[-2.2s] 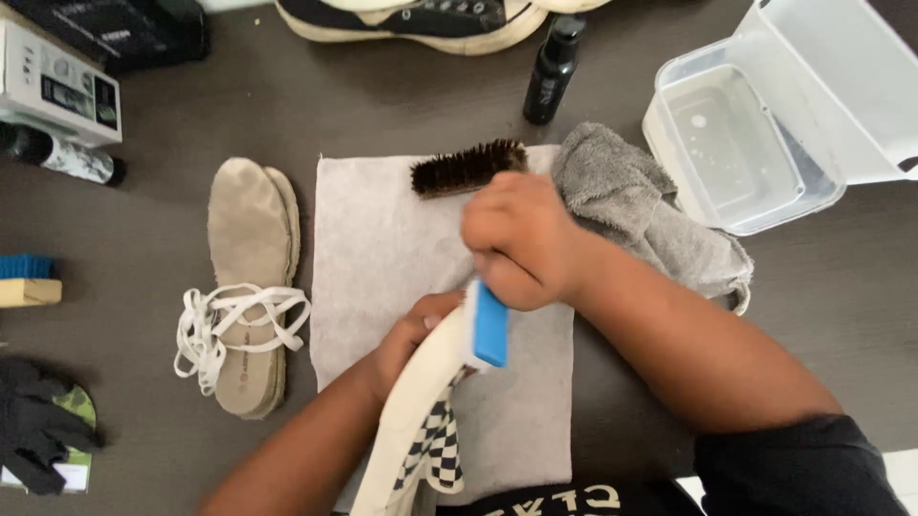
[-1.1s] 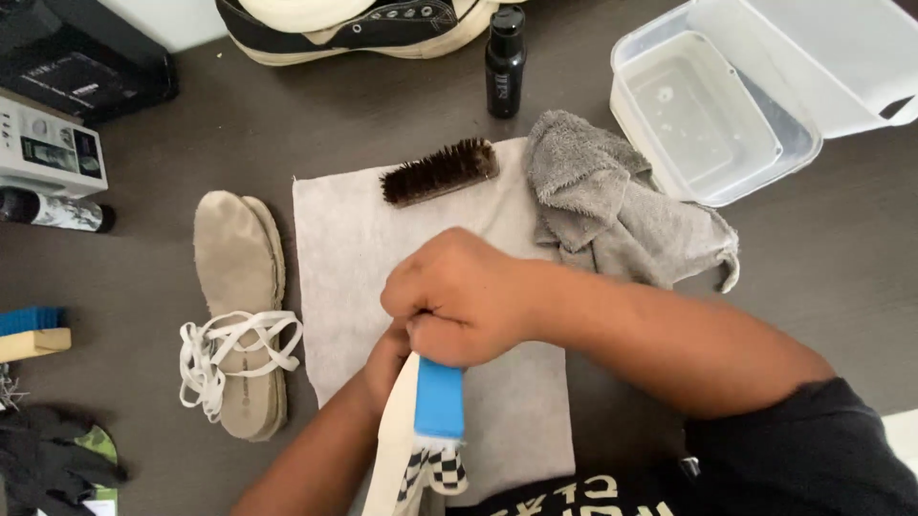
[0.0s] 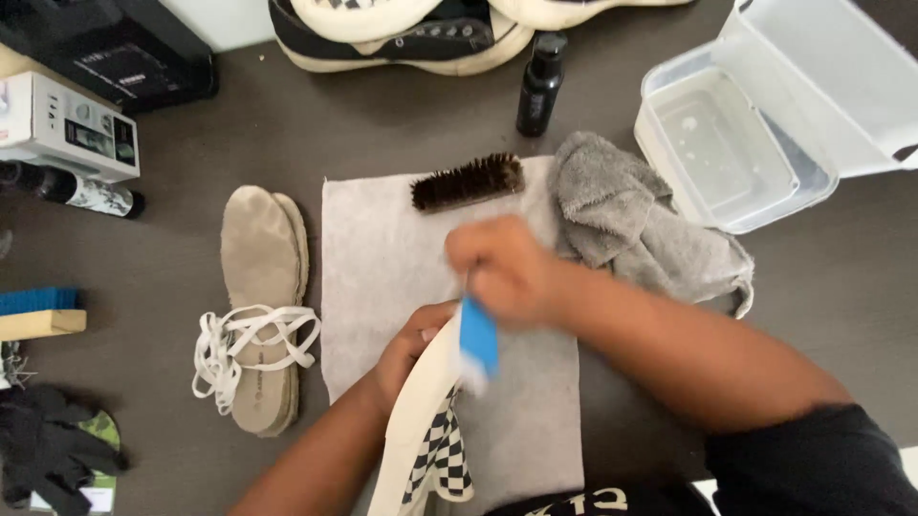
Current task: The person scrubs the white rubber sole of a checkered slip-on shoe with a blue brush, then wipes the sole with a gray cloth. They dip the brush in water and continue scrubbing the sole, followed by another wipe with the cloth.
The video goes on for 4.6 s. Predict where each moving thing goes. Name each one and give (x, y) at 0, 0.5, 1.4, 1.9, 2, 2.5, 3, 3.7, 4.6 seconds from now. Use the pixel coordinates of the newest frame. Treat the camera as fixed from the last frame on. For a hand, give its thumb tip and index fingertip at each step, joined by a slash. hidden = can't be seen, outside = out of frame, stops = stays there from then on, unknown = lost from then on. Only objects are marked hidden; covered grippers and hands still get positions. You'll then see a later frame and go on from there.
checkered slip-on shoe: (423, 426) (419, 436) (413, 459) (429, 439) (419, 440) (421, 428) (408, 475) (419, 477) (397, 504)
blue brush with red handle and white bristles: (478, 334) (464, 314) (448, 390) (469, 300) (485, 400) (486, 312) (440, 445) (440, 414) (421, 487)
left hand: (445, 337)/(472, 346) (445, 333)/(475, 337) (470, 349)/(494, 349) (462, 335)/(485, 343) (451, 328)/(468, 345) (446, 322)/(474, 318) (490, 354)/(486, 339) (466, 324)/(486, 336) (458, 322)/(456, 340)
right hand: (471, 272)/(468, 290) (460, 271)/(473, 285) (447, 311)/(458, 321) (475, 252)/(490, 262) (464, 299)/(459, 303) (475, 268)/(493, 270) (441, 348)/(424, 362) (456, 335)/(425, 354) (424, 387)/(425, 372)

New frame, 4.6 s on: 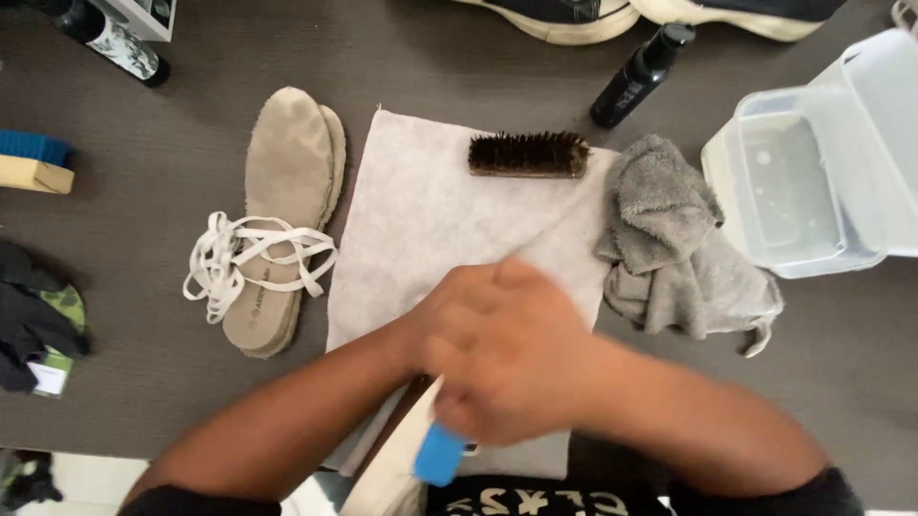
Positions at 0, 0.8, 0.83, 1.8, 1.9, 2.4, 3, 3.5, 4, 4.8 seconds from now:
checkered slip-on shoe: (399, 462) (435, 418) (438, 416) (427, 412) (401, 440) (438, 399) (436, 407) (426, 422) (426, 415) (426, 399)
blue brush with red handle and white bristles: (440, 450) (524, 306) (513, 331) (528, 302) (476, 436) (631, 290) (573, 275) (584, 407) (556, 291) (523, 251)
left hand: (497, 295)/(492, 312) (506, 290)/(512, 315) (509, 287)/(514, 315) (503, 297)/(505, 311) (513, 324)/(526, 297) (488, 288)/(499, 310) (489, 312)/(504, 330) (502, 301)/(530, 310) (499, 303)/(535, 305) (488, 281)/(523, 295)
right hand: (459, 351)/(465, 336) (554, 258)/(563, 264) (544, 273)/(545, 282) (534, 261)/(541, 258) (489, 318)/(472, 318) (542, 253)/(563, 251) (518, 233)/(533, 238) (483, 305)/(501, 306) (510, 234)/(524, 241) (524, 273)/(532, 257)

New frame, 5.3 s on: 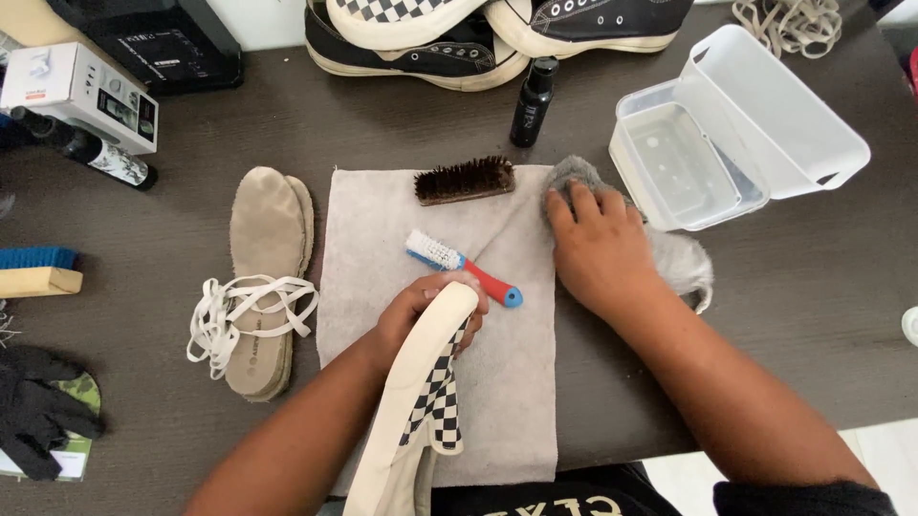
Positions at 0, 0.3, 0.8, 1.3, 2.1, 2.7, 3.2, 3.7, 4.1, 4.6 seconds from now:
checkered slip-on shoe: (413, 411) (414, 409) (408, 427) (405, 423) (411, 433) (416, 438) (414, 449) (412, 468) (418, 443) (413, 413)
gray fluffy cloth: (653, 247) (576, 234) (461, 285) (452, 280) (441, 285) (467, 299) (429, 321) (413, 350) (460, 302) (591, 203)
left hand: (439, 291)/(485, 295) (439, 297)/(499, 273) (440, 316)/(467, 331) (414, 308)/(442, 338) (435, 285)/(492, 297) (480, 286)/(481, 337) (454, 286)/(469, 334) (450, 293)/(478, 338) (451, 300)/(488, 346) (440, 274)/(472, 309)
right hand: (565, 241)/(556, 195) (597, 259)/(571, 192) (465, 288)/(473, 282) (480, 351)/(437, 236) (449, 318)/(442, 294) (525, 391)/(511, 354) (493, 315)/(460, 318) (464, 413)/(438, 367) (496, 344)/(499, 311) (612, 182)/(626, 143)

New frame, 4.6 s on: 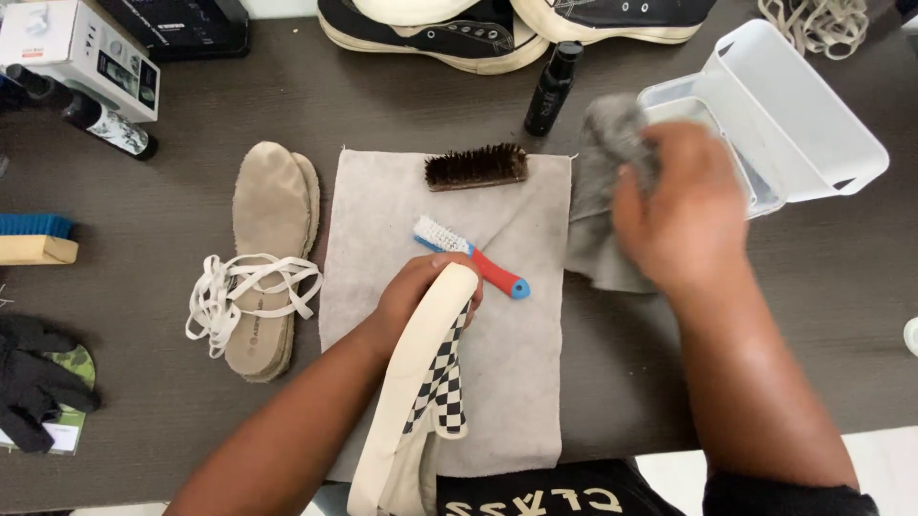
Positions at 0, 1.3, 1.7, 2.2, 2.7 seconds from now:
checkered slip-on shoe: (416, 397) (414, 374) (411, 364) (403, 337) (409, 321)
blue brush with red handle and white bristles: (468, 257) (482, 221) (504, 217) (507, 200) (556, 140)
gray fluffy cloth: (610, 193) (629, 190) stops
left hand: (449, 258)/(480, 295) (455, 280)/(495, 313) (444, 252)/(481, 292) (366, 199)/(427, 214) (363, 160)/(387, 219)
right hand: (633, 173)/(652, 133) (506, 262)/(504, 234) (532, 238)/(521, 229) (534, 217)/(524, 215) (558, 176)/(565, 192)

